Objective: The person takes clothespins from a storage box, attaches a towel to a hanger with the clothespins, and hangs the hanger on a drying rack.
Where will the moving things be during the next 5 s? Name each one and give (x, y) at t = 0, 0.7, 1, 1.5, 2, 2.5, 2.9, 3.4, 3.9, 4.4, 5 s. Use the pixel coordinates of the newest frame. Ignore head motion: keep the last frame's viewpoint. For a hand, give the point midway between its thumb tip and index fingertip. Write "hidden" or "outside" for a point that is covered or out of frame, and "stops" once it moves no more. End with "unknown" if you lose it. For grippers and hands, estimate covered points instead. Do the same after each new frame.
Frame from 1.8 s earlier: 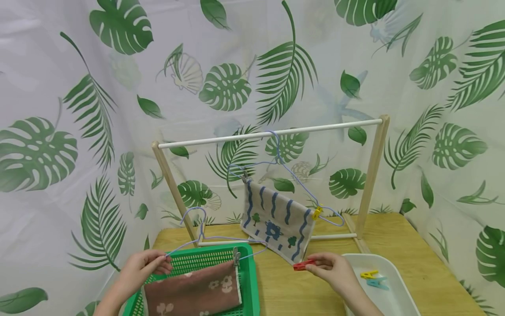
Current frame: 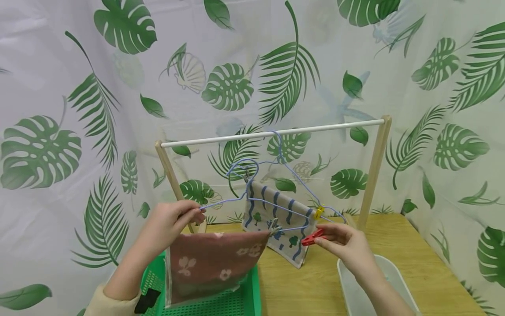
blue wire hanger: (246, 202) (256, 178) (255, 163) (270, 164) (284, 166) (292, 168) (295, 168) (301, 170) stops
pink floral towel: (211, 264) (227, 248) (241, 233) (255, 233) (271, 240) (271, 240) (278, 242) (280, 245) (281, 246) (287, 238) (294, 231)
red clothespin: (312, 237) (317, 214) (316, 212) (314, 208) (302, 208) (277, 209) (262, 213) (250, 212) (240, 210) (235, 213) hidden
gray clothespin: (273, 225) (291, 209) (298, 193) (312, 192) (324, 193) (336, 194) (338, 196) (342, 197) (345, 194) (343, 194) (339, 191)
left hand: (215, 208) (220, 186) (220, 177) (235, 177) (250, 180) (256, 181) (259, 182) (263, 182) (266, 181) (267, 183) (268, 185)
right hand: (318, 225) (323, 207) (323, 202) (320, 201) (308, 204) (285, 205) (272, 208) (261, 206) (252, 205) (244, 209) (245, 208)

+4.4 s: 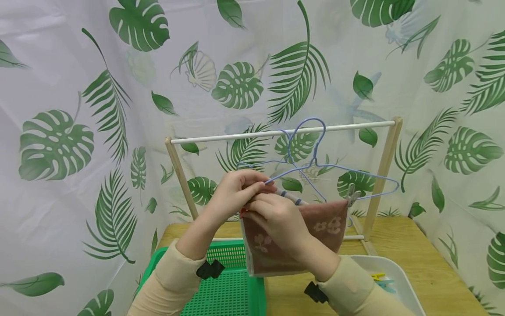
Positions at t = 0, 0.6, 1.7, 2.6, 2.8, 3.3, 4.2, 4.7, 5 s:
blue wire hanger: (314, 169) (313, 169) (310, 176) (307, 182) (307, 182) (304, 180) stops
pink floral towel: (295, 237) (302, 230) (304, 236) (282, 246) (283, 244) stops
red clothespin: (244, 211) hidden (240, 214) (237, 217) (236, 217) stops
gray clothespin: (352, 195) (348, 191) (346, 204) (342, 210) stops
left hand: (276, 181) (277, 183) (274, 185) (271, 189) (270, 189) (269, 189) stops
right hand: (252, 207) (254, 206) (251, 208) (264, 206) (270, 201) (298, 185) (338, 176) (341, 183) (340, 187)

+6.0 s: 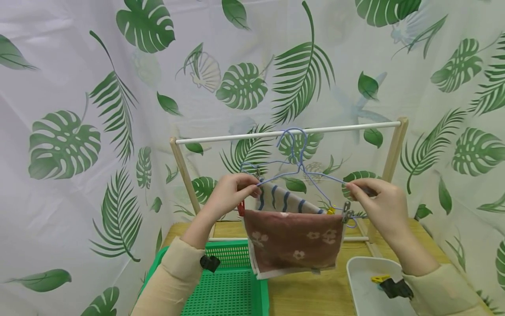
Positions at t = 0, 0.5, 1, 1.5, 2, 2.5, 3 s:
blue wire hanger: (301, 176) (294, 165) (287, 160) (281, 159) (277, 166) (273, 171) hidden
pink floral towel: (293, 241) (289, 230) (283, 220) (278, 219) (277, 226) (274, 229) hidden
red clothespin: (241, 208) (241, 192) (240, 184) (239, 184) (241, 189) (239, 190) hidden
gray clothespin: (346, 211) (337, 204) (323, 198) (312, 199) (307, 206) (302, 210) hidden
left hand: (266, 184) (263, 170) (260, 160) (258, 160) (256, 168) (254, 171) unknown
right hand: (348, 183) (339, 175) (329, 171) (319, 171) (315, 180) (310, 185) unknown

